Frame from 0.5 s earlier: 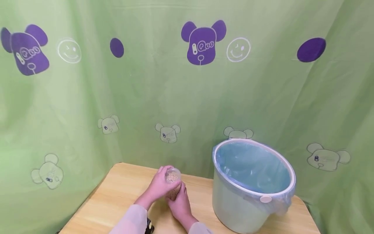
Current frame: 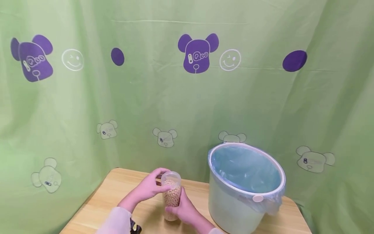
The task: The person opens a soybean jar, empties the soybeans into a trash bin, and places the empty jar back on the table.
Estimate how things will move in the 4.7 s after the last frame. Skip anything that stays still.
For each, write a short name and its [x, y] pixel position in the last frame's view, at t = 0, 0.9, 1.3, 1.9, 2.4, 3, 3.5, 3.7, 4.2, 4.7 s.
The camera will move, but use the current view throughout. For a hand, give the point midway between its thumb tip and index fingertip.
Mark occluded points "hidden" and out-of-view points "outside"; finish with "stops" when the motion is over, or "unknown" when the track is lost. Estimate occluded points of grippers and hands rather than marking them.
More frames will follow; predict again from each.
clear plastic soybean jar: [171, 198] [175, 224] outside outside [194, 233] [193, 227] [193, 220] [195, 218] [202, 218] [204, 217]
clear round jar lid: [171, 178] [172, 200] [185, 223] [191, 225] [192, 217] [192, 202] [191, 198] [193, 198] [201, 199] [204, 201]
left hand: [180, 179] [188, 201] [203, 233] outside [209, 225] [211, 205] [209, 196] [210, 196] [218, 198] [219, 198]
right hand: [179, 195] [182, 228] outside outside outside [200, 225] [199, 217] [200, 217] [210, 217] [215, 220]

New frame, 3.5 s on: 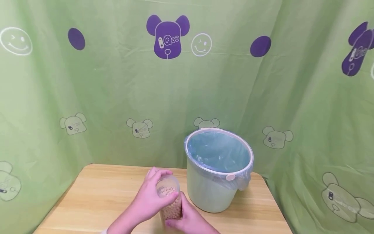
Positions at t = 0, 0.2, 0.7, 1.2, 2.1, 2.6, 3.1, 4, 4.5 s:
clear plastic soybean jar: [171, 206] [173, 204] [180, 203] [182, 201] [191, 203] [188, 218] outside [188, 232] [188, 227]
clear round jar lid: [168, 186] [169, 185] [178, 185] [181, 186] [192, 184] [189, 197] [187, 223] [188, 216] [189, 206]
left hand: [186, 182] [186, 181] [194, 182] [195, 183] [196, 181] [191, 191] [198, 228] [204, 220] [204, 207]
right hand: [177, 203] [179, 202] [188, 201] [193, 203] [199, 202] [195, 216] outside [196, 229] [196, 224]

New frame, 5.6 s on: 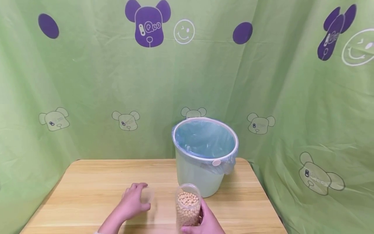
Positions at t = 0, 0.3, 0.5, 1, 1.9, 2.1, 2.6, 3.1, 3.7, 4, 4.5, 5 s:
clear plastic soybean jar: [188, 211] [189, 212] [191, 213] [203, 212] [239, 186] [245, 180] [254, 159] [245, 150] [244, 150] [243, 149] [240, 147] [238, 144]
clear round jar lid: [147, 197] [144, 208] [143, 211] [143, 214] stops
left hand: [159, 193] [155, 205] [155, 208] [156, 210] [162, 170] [165, 160] [180, 145] [189, 139] stops
right hand: [196, 207] [197, 208] [199, 209] [210, 209] [244, 186] [251, 179] [259, 157] [251, 150] [252, 148] [253, 149] [251, 146] [250, 144]

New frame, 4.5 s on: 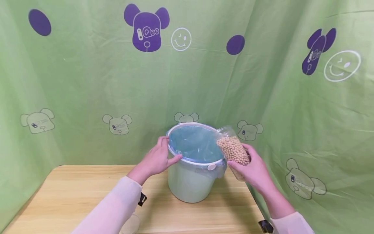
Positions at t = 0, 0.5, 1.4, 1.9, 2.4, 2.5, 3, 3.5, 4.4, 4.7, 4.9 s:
clear plastic soybean jar: [233, 152] [231, 150] [228, 147] stops

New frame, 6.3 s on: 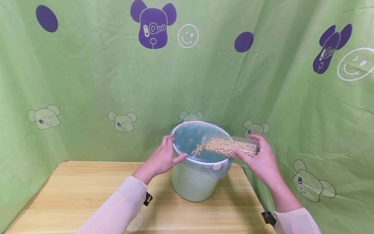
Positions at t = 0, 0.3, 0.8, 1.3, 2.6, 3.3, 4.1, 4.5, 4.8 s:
clear plastic soybean jar: [230, 146] [230, 145] [230, 145] [230, 145] [233, 141] [229, 140] [238, 138] [240, 141] [238, 145]
right hand: [251, 142] [251, 141] [251, 139] [253, 139] [257, 132] [248, 134] [264, 133] [265, 137] [258, 142]

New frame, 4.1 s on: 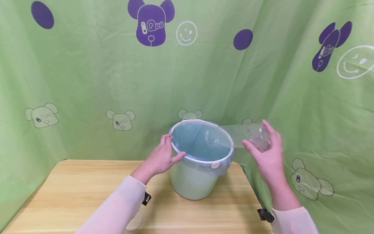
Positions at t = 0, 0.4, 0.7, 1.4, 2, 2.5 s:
clear plastic soybean jar: [237, 136] [238, 140] [237, 144] [246, 142] [253, 169] [238, 196]
left hand: [188, 142] [188, 142] [187, 142] [187, 142] [169, 170] [155, 195]
right hand: [263, 131] [264, 136] [257, 141] [275, 151] [254, 177] [235, 201]

